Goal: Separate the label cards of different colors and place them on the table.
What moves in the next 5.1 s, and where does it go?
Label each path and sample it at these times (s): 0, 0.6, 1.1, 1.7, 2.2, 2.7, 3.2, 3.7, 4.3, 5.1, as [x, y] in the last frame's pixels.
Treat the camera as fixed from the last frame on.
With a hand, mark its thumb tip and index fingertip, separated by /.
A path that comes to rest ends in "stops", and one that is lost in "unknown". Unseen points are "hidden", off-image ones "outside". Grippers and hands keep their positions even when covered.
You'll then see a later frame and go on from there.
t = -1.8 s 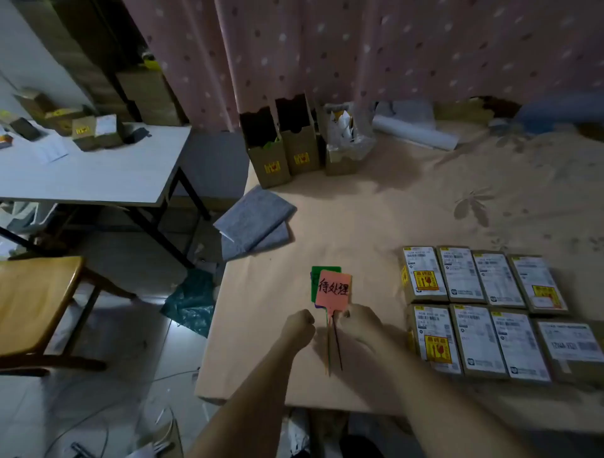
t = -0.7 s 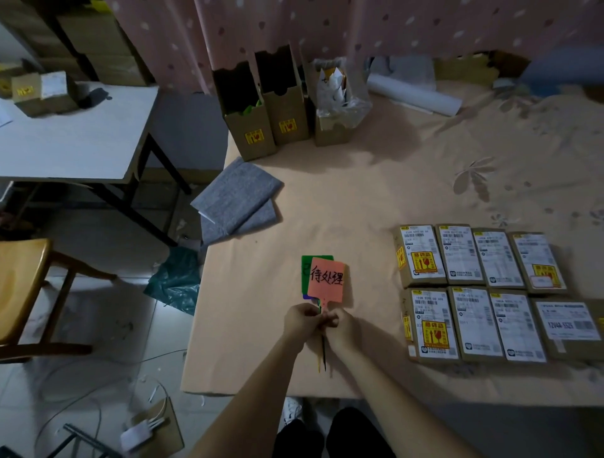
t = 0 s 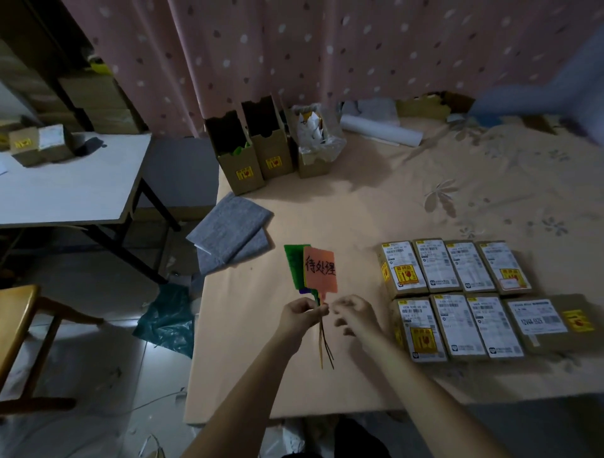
red label card: [320, 269] [364, 239] [366, 219] [333, 203] [328, 208] stops
yellow label card: hidden [341, 239] [344, 220] [300, 224] [338, 208] [395, 200] [453, 189] [475, 157] [418, 194] [420, 194]
green label card: [296, 264] [330, 240] [336, 219] [281, 225] [317, 208] [371, 197] [437, 190] [451, 181] [413, 195] [507, 185]
purple label card: [305, 291] [332, 269] [336, 247] [288, 252] [323, 235] [372, 228] [424, 217] [445, 192] [413, 206] [505, 203]
left hand: [327, 309]/[321, 313] [358, 281]/[359, 284] [364, 257]/[365, 260] [311, 257]/[313, 258] [344, 244]/[344, 247] [396, 239]/[400, 242] [455, 227]/[468, 230] [462, 217]/[478, 219] [429, 231]/[435, 233] [516, 223]/[521, 226]
right hand: [331, 302]/[333, 305] [366, 258]/[367, 254] [370, 233]/[368, 232] [343, 215]/[343, 210] [349, 209]/[350, 215] [403, 211]/[408, 211] [464, 198]/[472, 203] [483, 173]/[490, 169] [432, 206]/[431, 199] [512, 198]/[513, 197]

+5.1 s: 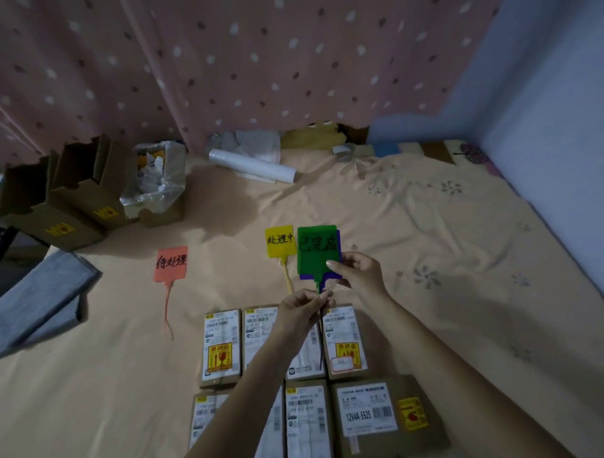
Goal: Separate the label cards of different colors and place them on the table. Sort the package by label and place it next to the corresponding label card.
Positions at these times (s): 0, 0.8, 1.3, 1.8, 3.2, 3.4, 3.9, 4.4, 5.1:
green label card: [318, 250] [448, 214] [381, 226] stops
purple label card: [335, 264] [397, 252] [365, 285] [395, 263] [475, 225] stops
left hand: [326, 297]/[323, 305] [431, 284]/[435, 288] [404, 315]/[400, 325] [436, 293]/[435, 297] [470, 282]/[475, 285] [454, 274]/[454, 276] [345, 295]/[343, 295] [183, 395]/[188, 394] [154, 385]/[157, 385]
right hand: [329, 264]/[334, 261] [452, 231]/[453, 227] [388, 237]/[389, 230] [425, 262]/[424, 267] [504, 239]/[501, 232] [495, 248]/[489, 241] [454, 272]/[445, 259] [340, 347]/[345, 327] [228, 347]/[239, 319]

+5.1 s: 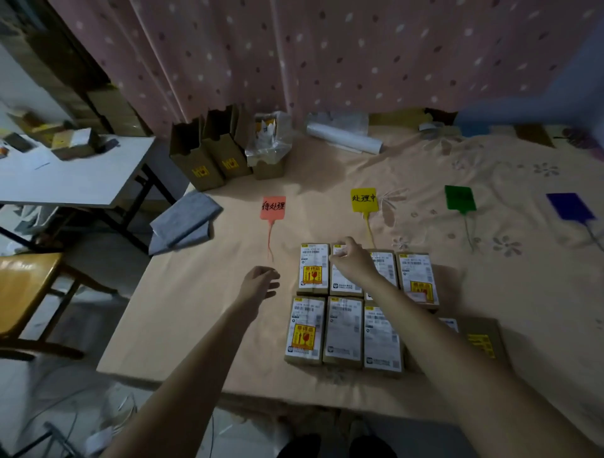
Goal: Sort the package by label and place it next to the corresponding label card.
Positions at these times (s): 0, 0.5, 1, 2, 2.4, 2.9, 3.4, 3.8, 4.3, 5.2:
small cardboard package with several fragile stickers: [313, 268] [313, 268] [312, 264] [293, 220] [282, 217] [287, 210] [286, 202] [286, 229] [284, 211] [290, 186]
left hand: [274, 273]/[276, 273] [293, 276]/[292, 278] [303, 272]/[299, 272] [279, 218]/[286, 227] [280, 217]/[288, 221] [273, 212]/[283, 211] [266, 207]/[277, 202] [273, 230]/[282, 231] [281, 216]/[283, 214] [287, 193]/[288, 191]
right hand: [329, 254]/[336, 241] [315, 267]/[322, 258] [309, 266]/[316, 261] [288, 231]/[312, 209] [305, 224]/[305, 216] [291, 212]/[296, 203] [290, 209]/[296, 196] [290, 230]/[296, 225] [284, 215]/[291, 215] [288, 187]/[295, 190]

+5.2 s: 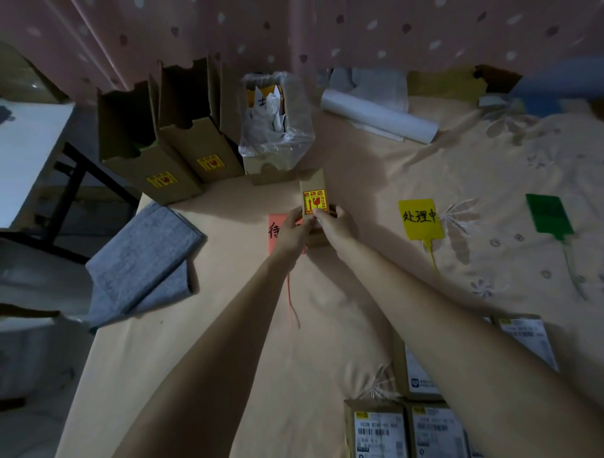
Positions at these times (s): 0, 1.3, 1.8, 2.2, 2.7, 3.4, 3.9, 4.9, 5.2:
small cardboard package with fragile sticker: [417, 368] [417, 368] [431, 357] [432, 345] [428, 339] [518, 394] [546, 431] outside [596, 226]
left hand: [315, 219]/[312, 211] [387, 336]/[368, 316] [417, 373]/[410, 370] [421, 376]/[404, 353] [404, 372]/[388, 334] outside/[491, 393] outside/[501, 410] outside [565, 224]/[560, 234]
right hand: [315, 208]/[321, 208] [433, 327]/[445, 305] [440, 361]/[446, 334] [440, 353]/[442, 326] [458, 320]/[462, 300] [505, 359]/[464, 288] [533, 375]/[488, 301] outside [589, 223]/[569, 221]

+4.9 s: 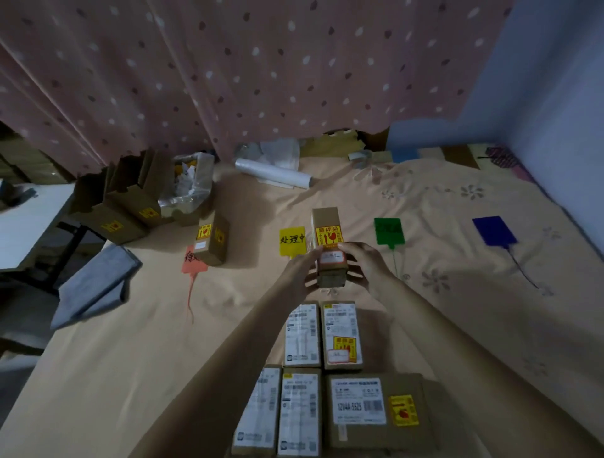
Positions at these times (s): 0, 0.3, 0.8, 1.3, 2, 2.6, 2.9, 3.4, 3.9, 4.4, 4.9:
small cardboard package with fragile sticker: [328, 246] [331, 228] [315, 218] stops
small cardboard package with handwriting: [302, 334] [302, 334] [302, 334] [302, 334] [302, 334] [302, 329] [294, 307] [303, 280] [304, 282] [294, 286] [275, 296]
left hand: [324, 247]/[329, 255] [322, 228]/[329, 236] [315, 225]/[319, 228] [311, 224]/[314, 229] [289, 300]/[285, 307] [290, 338]/[290, 334] [283, 320]/[274, 311] [306, 300]/[287, 281] [288, 289]/[292, 278] [281, 293]/[285, 281] [259, 317]/[259, 311]
right hand: [337, 244]/[336, 246] [337, 227]/[336, 228] [321, 222]/[318, 220] [318, 219]/[315, 222] [328, 289]/[331, 280] [306, 327]/[308, 319] [294, 304]/[303, 298] [304, 285]/[319, 278] [309, 291]/[315, 281] [300, 296]/[309, 283] [279, 295]/[285, 291]

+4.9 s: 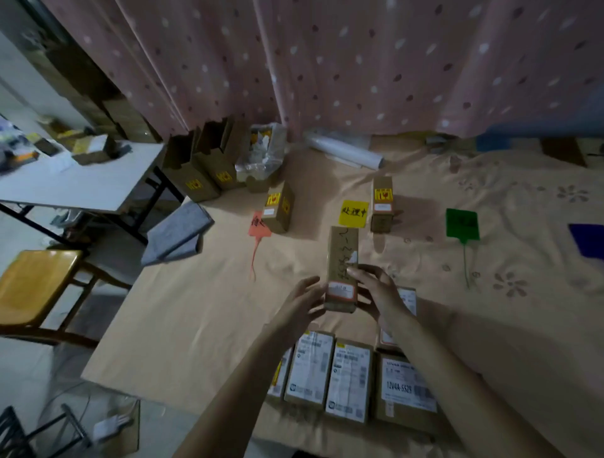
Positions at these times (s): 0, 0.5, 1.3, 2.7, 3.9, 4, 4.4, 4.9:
small cardboard package with handwriting: [343, 268] [261, 260] [264, 248] [267, 238] [270, 243] stops
small cardboard package with fragile sticker and handwriting: [401, 312] [401, 312] [401, 312] [401, 312] [401, 312] [401, 312] [397, 319] [408, 297]
left hand: [327, 284]/[324, 280] [244, 272]/[253, 272] [253, 261]/[257, 259] [252, 246]/[251, 244] [368, 299]/[359, 300] [379, 307]/[370, 310] [380, 316]/[382, 326] [383, 300]/[401, 306]
right hand: [347, 268]/[351, 265] [261, 259]/[271, 260] [262, 247]/[268, 252] [266, 237]/[272, 246] [425, 292]/[431, 295] [436, 304]/[439, 305] [413, 328]/[409, 328] [404, 310]/[410, 312]

